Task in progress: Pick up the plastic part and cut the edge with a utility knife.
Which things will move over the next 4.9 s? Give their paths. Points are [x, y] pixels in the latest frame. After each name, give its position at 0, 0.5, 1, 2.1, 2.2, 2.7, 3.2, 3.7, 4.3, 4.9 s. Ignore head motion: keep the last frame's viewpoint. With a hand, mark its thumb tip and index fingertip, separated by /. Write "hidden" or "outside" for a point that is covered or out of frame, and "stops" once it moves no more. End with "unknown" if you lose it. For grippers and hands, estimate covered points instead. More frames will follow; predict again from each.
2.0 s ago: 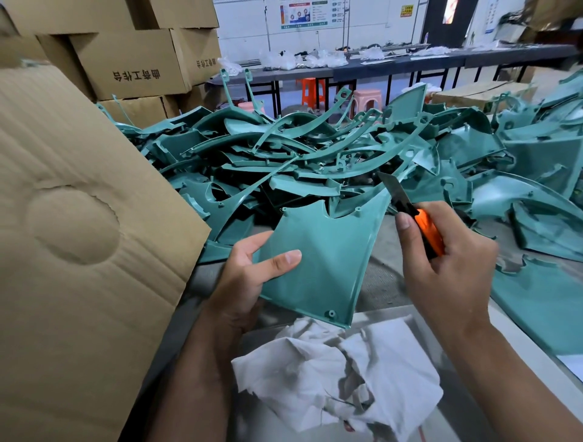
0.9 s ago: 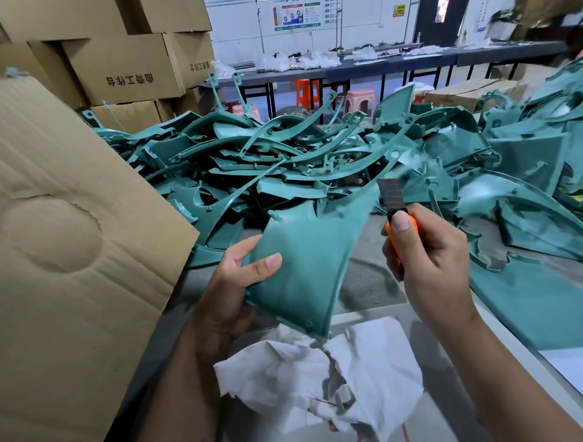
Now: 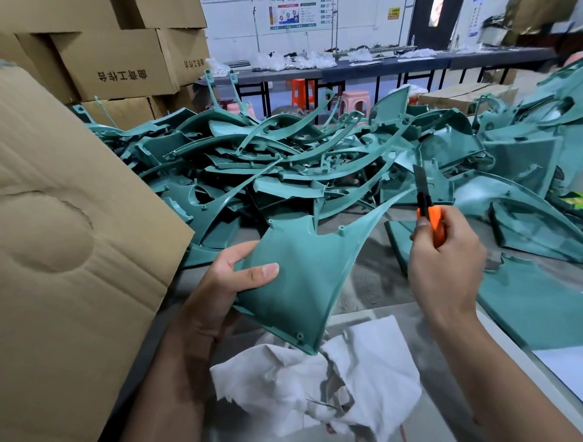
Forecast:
teal plastic part with long curved arm: [303, 272] [296, 257] [289, 248] [295, 217] [291, 217] [292, 198] [295, 201] [280, 194] [290, 220] [314, 201]
orange utility knife: [432, 221] [396, 229] [362, 260] [367, 232] [362, 244] [337, 273] [359, 259] [359, 262] [405, 233] [382, 251]
left hand: [276, 268]/[288, 249] [271, 256]/[280, 242] [263, 249]/[276, 235] [271, 218]/[271, 206] [256, 218]/[263, 211] [257, 217]/[270, 209] [255, 215]/[271, 205] [252, 218]/[267, 209] [252, 236]/[270, 222] [318, 266]/[315, 228]
right hand: [424, 217]/[420, 229] [375, 220]/[376, 237] [340, 254]/[347, 261] [372, 226]/[354, 248] [360, 234]/[351, 257] [314, 267]/[336, 288] [336, 247]/[357, 272] [333, 252]/[350, 279] [386, 211]/[396, 256] [348, 229]/[364, 252]

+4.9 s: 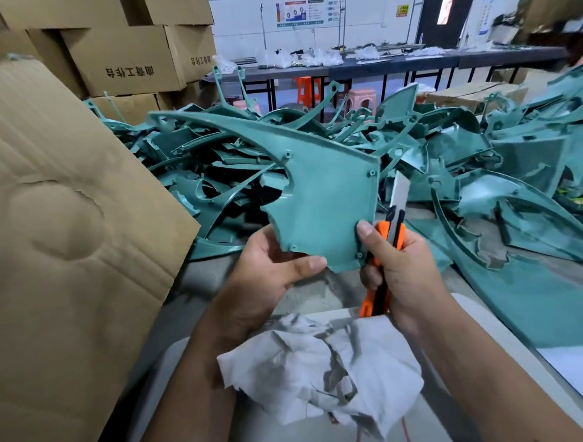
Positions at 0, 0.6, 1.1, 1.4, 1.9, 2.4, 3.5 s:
teal plastic part with long curved arm: [321, 196] [332, 279] [312, 246] [318, 253] [302, 249] [319, 243] [294, 238]
orange utility knife: [387, 246] [404, 271] [402, 228] [392, 233] [387, 238] [383, 231] [365, 251]
left hand: [323, 261]/[321, 223] [298, 234]/[328, 234] [284, 251]/[304, 228] [286, 256]/[321, 238] [284, 251]/[298, 244] [301, 246]/[312, 237] [272, 238]/[284, 230]
right hand: [354, 225]/[369, 247] [360, 254]/[370, 268] [388, 217]/[393, 242] [381, 221]/[384, 246] [371, 227]/[383, 260] [374, 220]/[373, 241] [343, 241]/[360, 268]

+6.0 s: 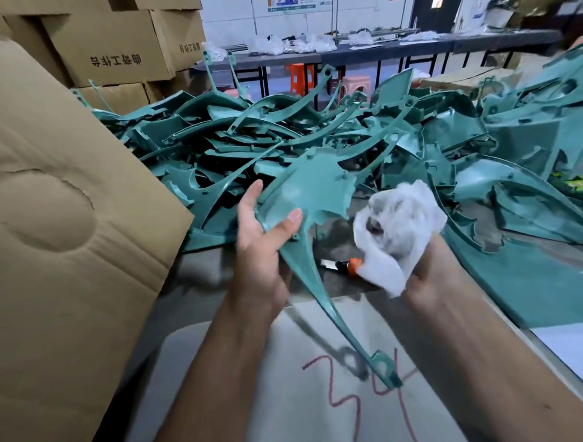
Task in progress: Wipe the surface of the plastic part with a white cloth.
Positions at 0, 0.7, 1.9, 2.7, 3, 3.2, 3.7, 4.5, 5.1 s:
teal plastic part with long curved arm: [308, 191] [340, 203] [310, 237] [315, 245] [307, 257] [299, 239] [297, 232] [288, 226] [335, 223]
white cloth: [397, 232] [390, 205] [394, 210] [434, 197] [367, 220] [414, 206] [378, 238] [380, 238] [409, 225]
left hand: [307, 219]/[272, 182] [340, 230]/[323, 211] [289, 236]/[303, 220] [293, 244]/[311, 216] [293, 248]/[303, 228] [278, 238]/[290, 213] [272, 233]/[285, 204] [266, 228]/[276, 198] [292, 212]/[318, 202]
right hand: [379, 221]/[382, 211] [413, 184]/[397, 183] [384, 213]/[376, 223] [413, 195]/[413, 208] [352, 228]/[354, 225] [398, 208]/[401, 198] [367, 202]/[356, 218] [382, 208]/[371, 215] [389, 204]/[386, 213]

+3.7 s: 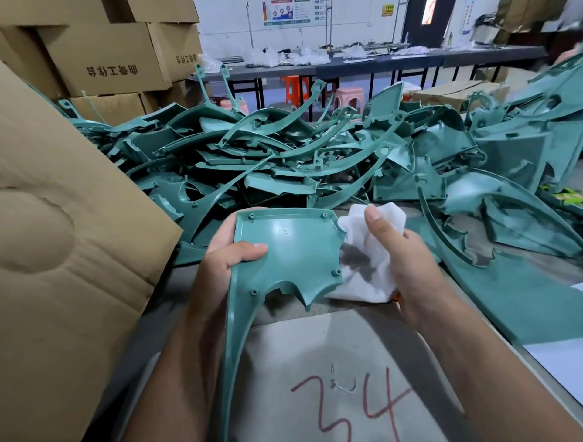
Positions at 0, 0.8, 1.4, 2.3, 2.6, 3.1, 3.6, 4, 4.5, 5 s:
teal plastic part with long curved arm: [287, 248] [278, 242] [325, 240] [307, 222] [313, 247] [348, 210] [334, 229] [315, 247] [307, 275] [290, 221]
white cloth: [369, 253] [372, 254] [401, 240] [410, 221] [381, 220] [409, 220] [397, 225] [369, 265] [357, 245] [333, 273]
left hand: [261, 250]/[275, 219] [255, 244]/[266, 213] [281, 229]/[308, 217] [309, 249]/[307, 229] [327, 272]/[328, 252] [326, 253]/[334, 234] [317, 239]/[309, 224] [301, 240]/[292, 229] [299, 240]/[286, 255] [254, 212]/[250, 241]
right hand: [358, 218]/[348, 233] [373, 224]/[362, 230] [380, 219]/[378, 228] [411, 199]/[400, 204] [366, 216]/[368, 234] [402, 205]/[397, 228] [420, 195]/[388, 195] [360, 218]/[352, 224] [336, 237]/[336, 236] [348, 223]/[325, 245]

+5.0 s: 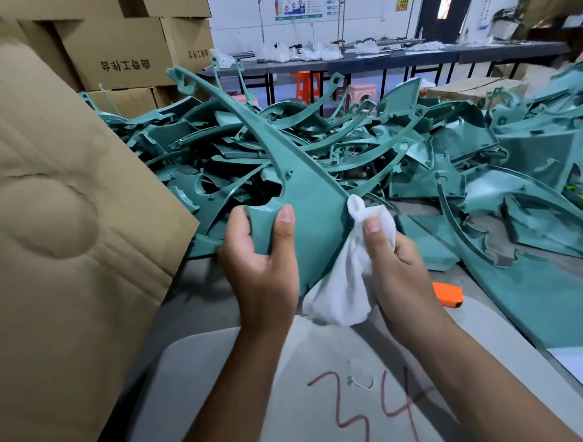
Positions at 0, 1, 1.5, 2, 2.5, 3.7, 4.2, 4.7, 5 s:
teal plastic part with long curved arm: [310, 214] [340, 245] [313, 245] [330, 195] [321, 238] [319, 231] [294, 222] [267, 214] [280, 209]
white cloth: [351, 269] [392, 218] [364, 247] [388, 227] [426, 232] [381, 246] [435, 233] [440, 215] [412, 210]
left hand: [274, 204]/[269, 233] [343, 240]/[309, 253] [303, 212]/[290, 228] [350, 235]/[343, 209] [314, 268]/[325, 233] [297, 244]/[301, 250] [272, 241]/[281, 241] [247, 229]/[259, 226] [265, 219]/[255, 191]
right hand: [367, 219]/[342, 240] [410, 197]/[376, 214] [358, 244]/[369, 259] [376, 218]/[363, 226] [409, 232]/[403, 219] [369, 235]/[369, 237] [404, 229]/[411, 219] [426, 209]/[428, 202] [414, 195]/[391, 195]

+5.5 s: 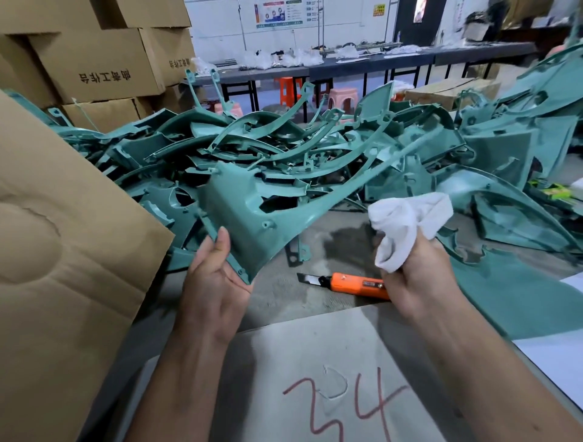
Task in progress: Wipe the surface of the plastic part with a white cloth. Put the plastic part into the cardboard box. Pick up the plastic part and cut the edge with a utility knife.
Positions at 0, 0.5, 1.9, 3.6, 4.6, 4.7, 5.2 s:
teal plastic part with long curved arm: [244, 219] [319, 272] [271, 248] hidden hidden hidden hidden
white cloth: [407, 223] [360, 227] [320, 324] stops
teal plastic part with long curved arm: hidden hidden hidden hidden [246, 123] [232, 127] [272, 108]
left hand: [231, 232]/[240, 213] [295, 266]/[310, 261] [252, 266]/[247, 246] unknown
right hand: [384, 222]/[394, 223] [331, 236]/[342, 231] [336, 234]/[321, 238] outside [254, 145]/[254, 138] [233, 138]/[234, 137] [266, 137]/[270, 153]

